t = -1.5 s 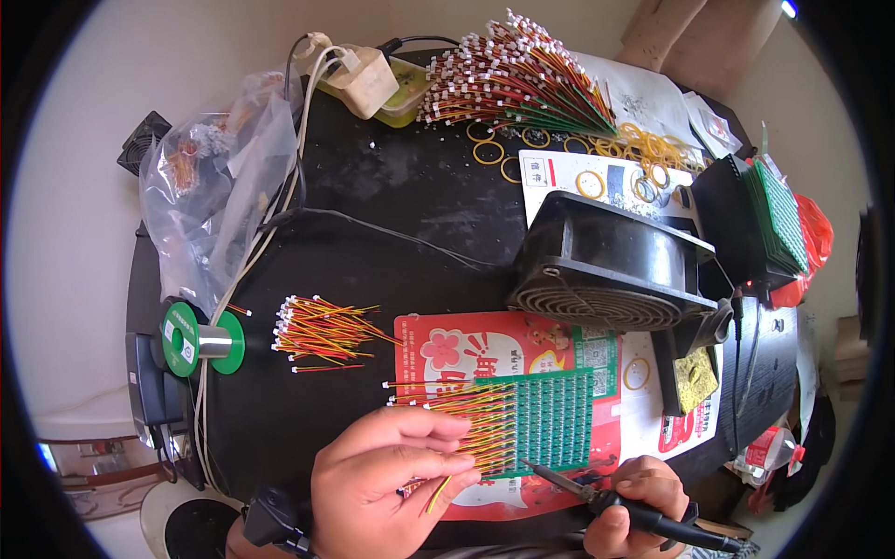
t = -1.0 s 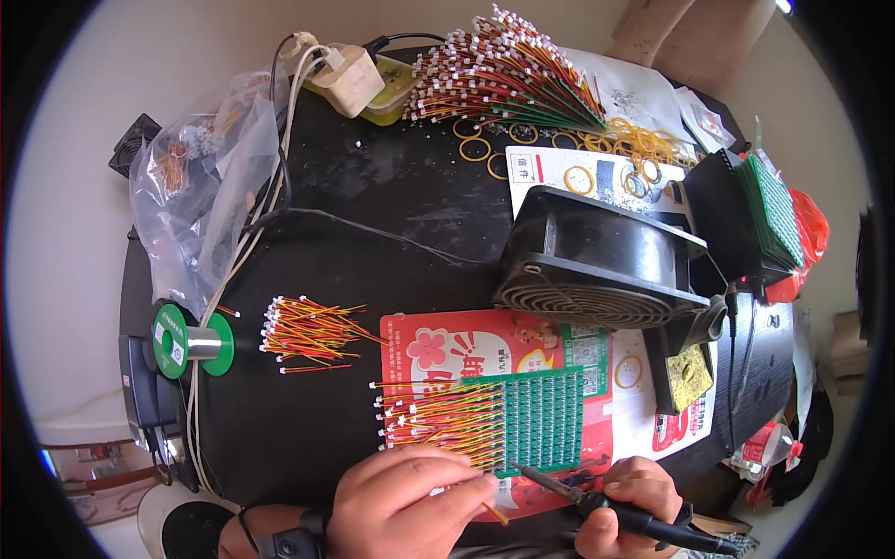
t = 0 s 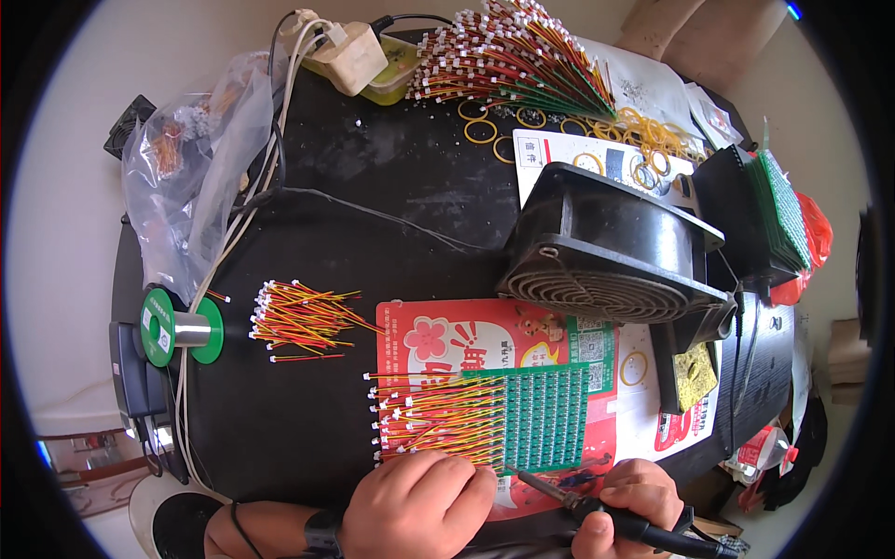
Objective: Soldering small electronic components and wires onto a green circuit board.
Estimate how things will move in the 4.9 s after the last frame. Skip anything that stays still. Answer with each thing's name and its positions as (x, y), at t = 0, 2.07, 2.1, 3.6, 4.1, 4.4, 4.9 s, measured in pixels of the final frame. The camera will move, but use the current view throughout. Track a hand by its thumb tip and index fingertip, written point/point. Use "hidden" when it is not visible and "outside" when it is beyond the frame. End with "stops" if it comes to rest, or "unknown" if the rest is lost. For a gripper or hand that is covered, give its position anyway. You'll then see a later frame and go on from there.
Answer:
black soldering iron: (615, 518) (616, 522) (612, 520) (611, 517) (609, 524) (612, 519) (674, 511)
right hand: (586, 520)/(613, 493) (582, 522)/(609, 497) (582, 522)/(610, 498) (579, 521)/(606, 497) (575, 526)/(602, 502) (582, 522)/(609, 498) (662, 533)/(690, 479)

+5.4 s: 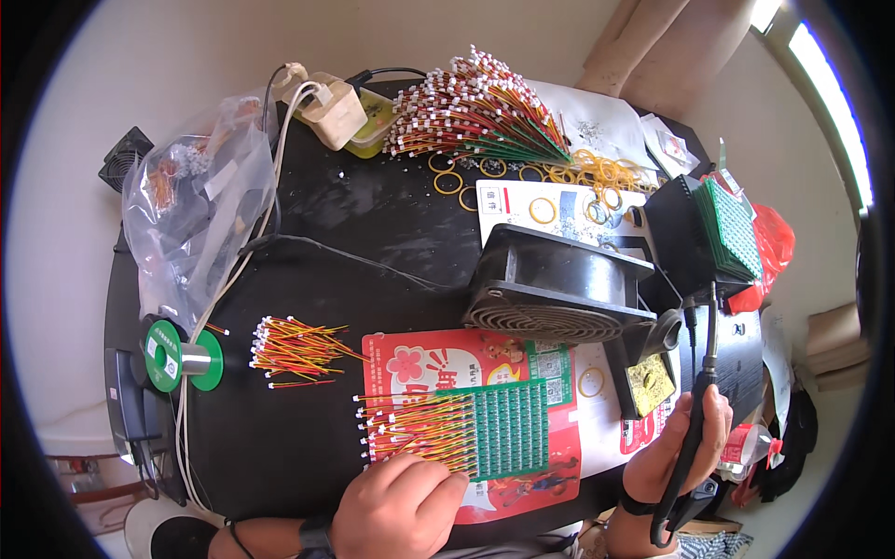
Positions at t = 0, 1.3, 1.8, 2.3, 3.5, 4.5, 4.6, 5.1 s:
black soldering iron: (698, 408) (647, 439) (645, 436) (639, 435) (656, 463) (608, 493) (605, 493) (600, 488)
green circuit board panel: (506, 429) (485, 468) stops
red and yellow wire with white connector: (393, 395) (393, 395) (408, 423) hidden (427, 447) (421, 463) (422, 463) (445, 458)
left hand: (452, 492)/(461, 481) (434, 525)/(445, 440) (369, 445)/(402, 422) (357, 434)/(370, 414) (438, 454)/(442, 438) (430, 458)/(425, 446) (437, 460)/(434, 452) (447, 464)/(449, 457)
right hand: (684, 412)/(713, 384) (598, 457)/(632, 435) (599, 455)/(630, 434) (600, 451)/(623, 433) (618, 483)/(602, 459) (599, 512)/(606, 463) (593, 511)/(606, 463) (592, 503)/(606, 461)

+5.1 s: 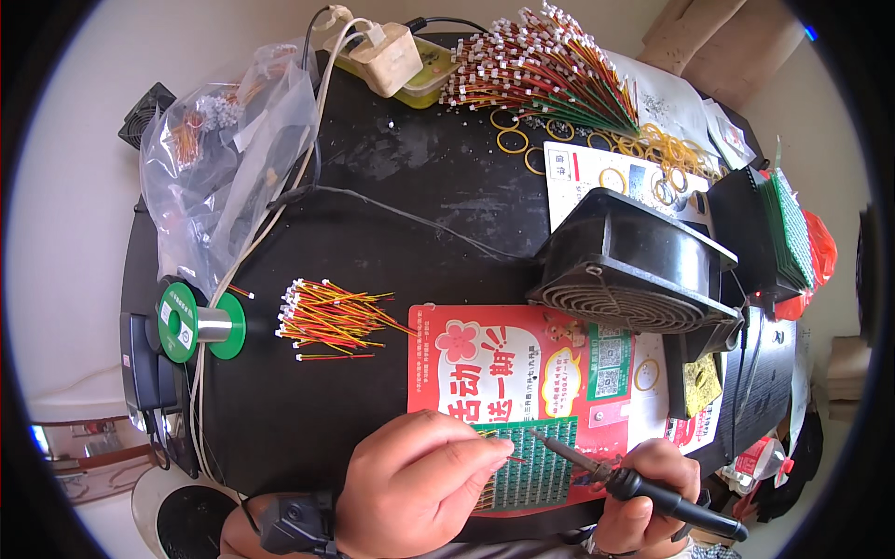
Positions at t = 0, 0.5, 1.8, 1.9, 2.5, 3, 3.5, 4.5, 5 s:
black soldering iron: (643, 491) (626, 492) (611, 491) (614, 492) (618, 491) (610, 488) (608, 487) (613, 487) (617, 489)
red and yellow wire with white connector: (492, 450) (485, 438) (491, 435) (491, 435) (484, 437) stops
left hand: (490, 455)/(496, 448) (470, 460)/(492, 445) (476, 465)/(486, 445) (476, 465)/(486, 445) (479, 460)/(491, 445) (480, 463)/(490, 446) (483, 460)/(490, 448) (473, 468)/(492, 449) (481, 463)/(490, 448)
right hand: (637, 507)/(650, 461) (602, 502)/(627, 460) (575, 507)/(612, 462) (575, 509)/(611, 464) (590, 506)/(625, 458) (583, 499)/(615, 460) (580, 500)/(614, 458) (587, 499)/(618, 458) (591, 505)/(623, 460)

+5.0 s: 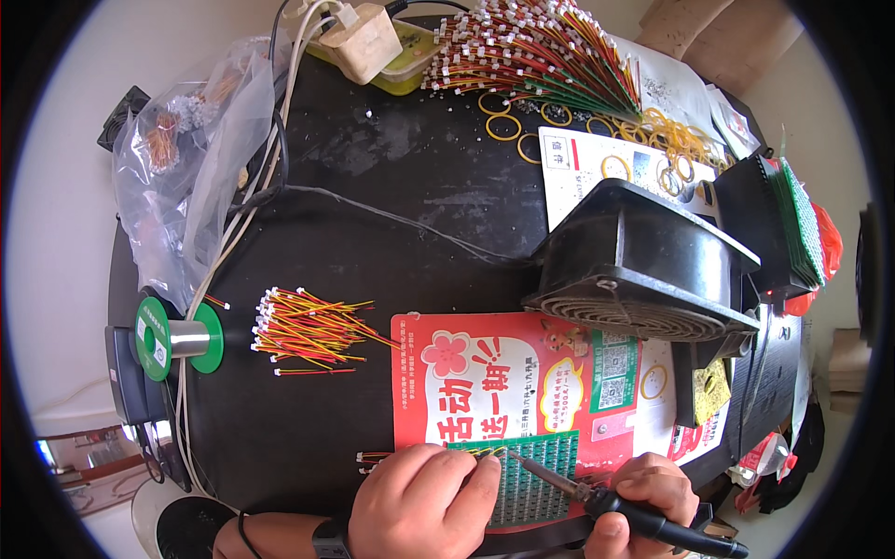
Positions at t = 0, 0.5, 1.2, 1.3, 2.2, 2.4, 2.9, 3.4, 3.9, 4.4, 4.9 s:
black soldering iron: (625, 513) (623, 516) (616, 513) (618, 515) (636, 520) (643, 517) (649, 513) (650, 507) (649, 508) (651, 512) (649, 521)
red and yellow wire with white connector: (477, 451) (479, 452) (479, 451) (479, 451) (461, 443) (461, 443) (461, 443) (461, 443) (461, 443) (461, 443) hidden
red and yellow wire with white connector: (315, 372) (315, 372) (315, 372) (315, 372) (315, 372) (315, 372) (315, 372) (301, 391) (316, 401) (408, 438) (458, 461)
left hand: (479, 482)/(487, 467) (476, 479)/(486, 466) (474, 485)/(483, 462) (475, 488)/(483, 464) (485, 482)/(497, 461) (461, 463)/(479, 448) (277, 377)/(276, 374) (267, 395)/(266, 383) (288, 413)/(291, 392) (412, 436)/(400, 429) (449, 458)/(447, 443)
right hand: (597, 530)/(633, 481) (596, 525)/(629, 484) (589, 525)/(622, 485) (589, 525)/(622, 484) (614, 537)/(652, 481) (623, 531)/(654, 482) (632, 528)/(658, 476) (635, 516)/(656, 474) (633, 518)/(654, 476) (632, 523)/(654, 479) (622, 536)/(654, 483)

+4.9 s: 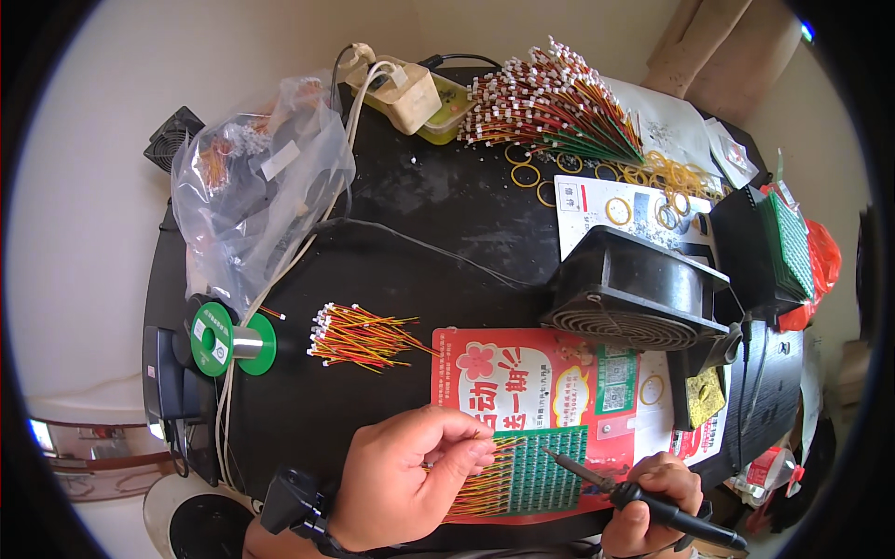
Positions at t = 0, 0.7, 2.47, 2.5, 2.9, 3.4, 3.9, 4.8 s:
black soldering iron: (646, 504) (633, 502) (621, 498) stops
red and yellow wire with white connector: (482, 449) (495, 445) stops
left hand: (474, 448)/(473, 435) (496, 479)/(512, 465) (496, 468)/(509, 455) stops
right hand: (622, 517)/(650, 471) (605, 512)/(638, 472) (596, 511)/(629, 470) (600, 512)/(632, 471) (599, 512)/(632, 468) (595, 506)/(623, 471) stops

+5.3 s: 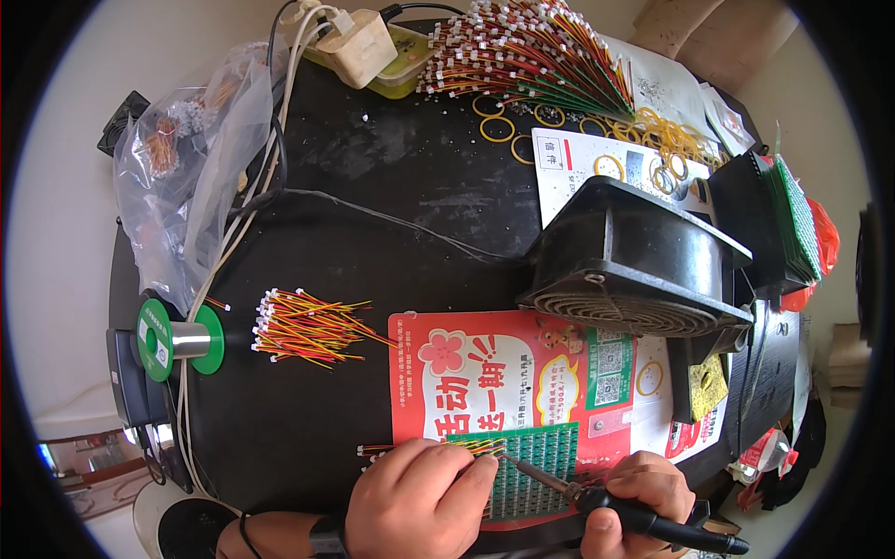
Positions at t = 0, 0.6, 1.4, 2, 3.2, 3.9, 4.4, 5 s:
black soldering iron: (617, 510) (618, 512) (643, 510) (644, 509) (644, 513) (645, 515) (639, 518) (627, 513)
red and yellow wire with white connector: (478, 449) (479, 448) (458, 454) (458, 454) (458, 454) (458, 454) hidden hidden
red and yellow wire with white connector: hidden hidden hidden hidden (265, 352) (367, 404) (443, 462) (477, 490)
left hand: (475, 477)/(484, 463) (476, 477)/(485, 464) (270, 356)/(280, 336) (253, 330)/(260, 322) (249, 365)/(247, 370) (403, 450)/(387, 432) (452, 474)/(436, 461) (485, 499)/(502, 490)
right hand: (590, 520)/(622, 480) (594, 523)/(624, 484) (622, 517)/(640, 474) (618, 520)/(638, 477) (621, 517)/(640, 477) (620, 518)/(642, 481) (613, 521)/(639, 481) (599, 520)/(630, 480)

